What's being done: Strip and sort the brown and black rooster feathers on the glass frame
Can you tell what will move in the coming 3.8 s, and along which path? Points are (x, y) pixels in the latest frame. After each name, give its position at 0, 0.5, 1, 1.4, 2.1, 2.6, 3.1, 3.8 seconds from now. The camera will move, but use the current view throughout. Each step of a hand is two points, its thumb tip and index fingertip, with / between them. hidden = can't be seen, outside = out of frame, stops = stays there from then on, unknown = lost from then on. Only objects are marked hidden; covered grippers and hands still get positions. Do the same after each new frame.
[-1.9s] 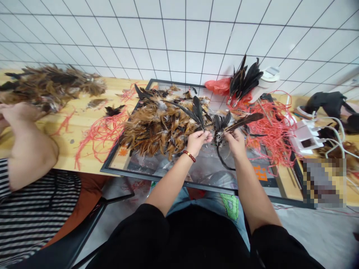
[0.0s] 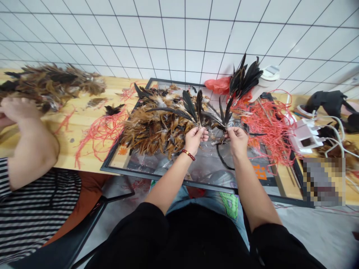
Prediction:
bunch of black feathers: (194, 111) (192, 114) (198, 114) (210, 118) (225, 124) (226, 122) (226, 122) (197, 111)
black feather: hidden (224, 121) (223, 120) (235, 128) hidden hidden hidden hidden
left hand: (206, 126)/(205, 129) (205, 126)/(205, 128) (210, 130)/(209, 131) (215, 135)/(213, 139) (215, 140)/(212, 146) (215, 142)/(214, 145) (213, 140)/(214, 145) (205, 128)/(205, 133)
right hand: (229, 128)/(229, 130) (217, 140)/(213, 132) (212, 137)/(216, 140) (212, 137)/(214, 139) (215, 136)/(218, 141) (212, 137)/(213, 138) (223, 131)/(222, 133) (213, 138)/(216, 139)

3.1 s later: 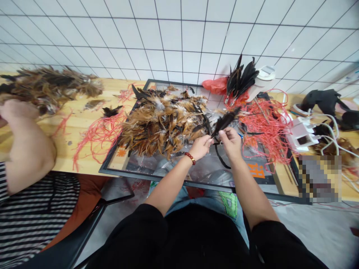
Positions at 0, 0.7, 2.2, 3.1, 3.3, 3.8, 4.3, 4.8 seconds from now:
bunch of black feathers: (224, 122) (196, 111) (199, 110) (201, 112) (210, 115) (212, 114) (205, 114) (199, 113)
long curved black feather: (220, 159) (220, 159) (220, 159) (220, 159) (220, 159) (220, 159) (215, 138) (215, 117)
left hand: (212, 140)/(212, 145) (203, 128)/(204, 133) (202, 126)/(202, 129) (207, 129)/(206, 134) (211, 133)/(209, 137) (209, 133)/(209, 138) (210, 131)/(209, 136) (208, 128)/(206, 133)
right hand: (221, 131)/(220, 133) (211, 138)/(215, 139) (214, 137)/(213, 134) (224, 128)/(226, 130) (221, 129)/(222, 131) (220, 130)/(222, 135) (220, 132)/(223, 134) (211, 138)/(212, 140)

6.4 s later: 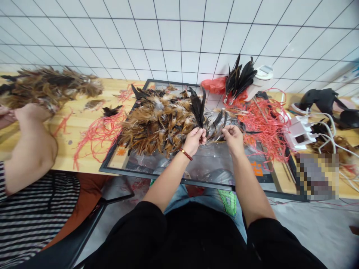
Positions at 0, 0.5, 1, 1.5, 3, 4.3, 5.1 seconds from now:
bunch of black feathers: (199, 110) (203, 110) (222, 118) (200, 108) (213, 116) (199, 111) (195, 110)
narrow black feather: (225, 120) (237, 122) hidden hidden hidden hidden hidden
slim dark feather: hidden hidden hidden hidden hidden (220, 140) (223, 130)
left hand: (205, 127)/(204, 132) (206, 128)/(206, 133) (212, 137)/(211, 142) (203, 126)/(203, 132) (209, 132)/(206, 139) (203, 126)/(203, 131) (200, 125)/(202, 130)
right hand: (223, 129)/(225, 128) (229, 125)/(226, 129) (217, 129)/(219, 134) (211, 138)/(207, 133) (209, 136)/(208, 138) (221, 140)/(221, 141) (214, 133)/(214, 134)

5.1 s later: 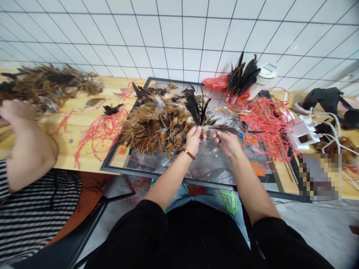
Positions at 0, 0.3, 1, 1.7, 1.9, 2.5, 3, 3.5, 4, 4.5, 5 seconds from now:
bunch of black feathers: (196, 109) (207, 112) (212, 110) (179, 107) (176, 108) (181, 107) (207, 113) (193, 107) (193, 110) (206, 114) (215, 117)
slim dark feather: (225, 129) (236, 131) hidden hidden hidden hidden hidden hidden hidden hidden hidden
left hand: (202, 124)/(203, 129) (208, 128)/(209, 133) (212, 129)/(210, 136) (186, 119)/(190, 127) (185, 119)/(189, 127) (190, 121)/(193, 128) (209, 129)/(208, 136) (198, 122)/(196, 130) (198, 123)/(199, 129) (206, 129)/(206, 134) (212, 131)/(211, 138)
right hand: (216, 132)/(216, 133) (219, 128)/(218, 130) (236, 123)/(234, 127) (216, 125)/(210, 122) (216, 120)/(210, 118) (218, 125)/(218, 129) (226, 129)/(221, 121) (216, 131)/(217, 130) (220, 127)/(221, 129) (214, 129)/(216, 132) (212, 131)/(214, 136)

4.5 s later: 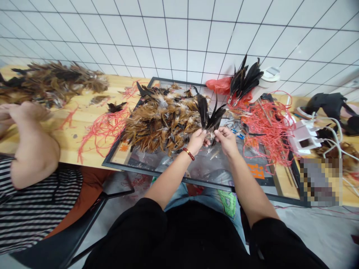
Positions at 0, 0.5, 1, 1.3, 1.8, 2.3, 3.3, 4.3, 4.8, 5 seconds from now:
bunch of black feathers: (208, 115) (216, 118) (211, 116) (201, 111) (199, 110) (208, 115) (190, 108) (224, 119) (182, 108) (185, 107)
long dark brown feather: hidden hidden (234, 115) (229, 108) (229, 108) hidden hidden hidden hidden hidden
thin dark feather: hidden hidden hidden (245, 130) (224, 127) (241, 123) hidden hidden hidden hidden
left hand: (208, 129)/(207, 134) (213, 132)/(212, 139) (209, 131)/(209, 135) (209, 128)/(205, 133) (206, 127)/(204, 130) (212, 131)/(210, 135) (197, 121)/(199, 128) (207, 136)/(208, 137) (189, 121)/(191, 126) (190, 122)/(192, 127)
right hand: (215, 130)/(217, 133) (213, 132)/(215, 137) (219, 128)/(221, 131) (234, 122)/(231, 126) (231, 125)/(237, 120) (215, 130)/(213, 133) (222, 133)/(219, 127) (221, 133)/(218, 131) (215, 141)/(212, 142) (216, 143)/(211, 141)

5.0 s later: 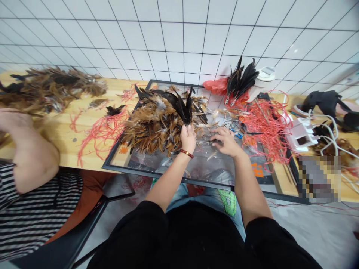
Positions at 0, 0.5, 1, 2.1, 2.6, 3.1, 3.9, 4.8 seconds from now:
bunch of black feathers: (183, 108) (222, 118) (223, 119) (229, 118) (229, 120) (231, 124) (232, 123) (215, 152)
left hand: (189, 123)/(191, 128) (204, 136)/(206, 137) (207, 136)/(207, 138) (213, 134)/(214, 140) (209, 129)/(214, 136) (198, 127)/(210, 128) (213, 137)/(211, 136) unknown
right hand: (214, 142)/(210, 141) (213, 136)/(211, 138) (219, 132)/(217, 133) (215, 132)/(216, 138) (210, 133)/(211, 138) (208, 134)/(208, 135) (211, 131)/(212, 134) (207, 138)/(203, 136)

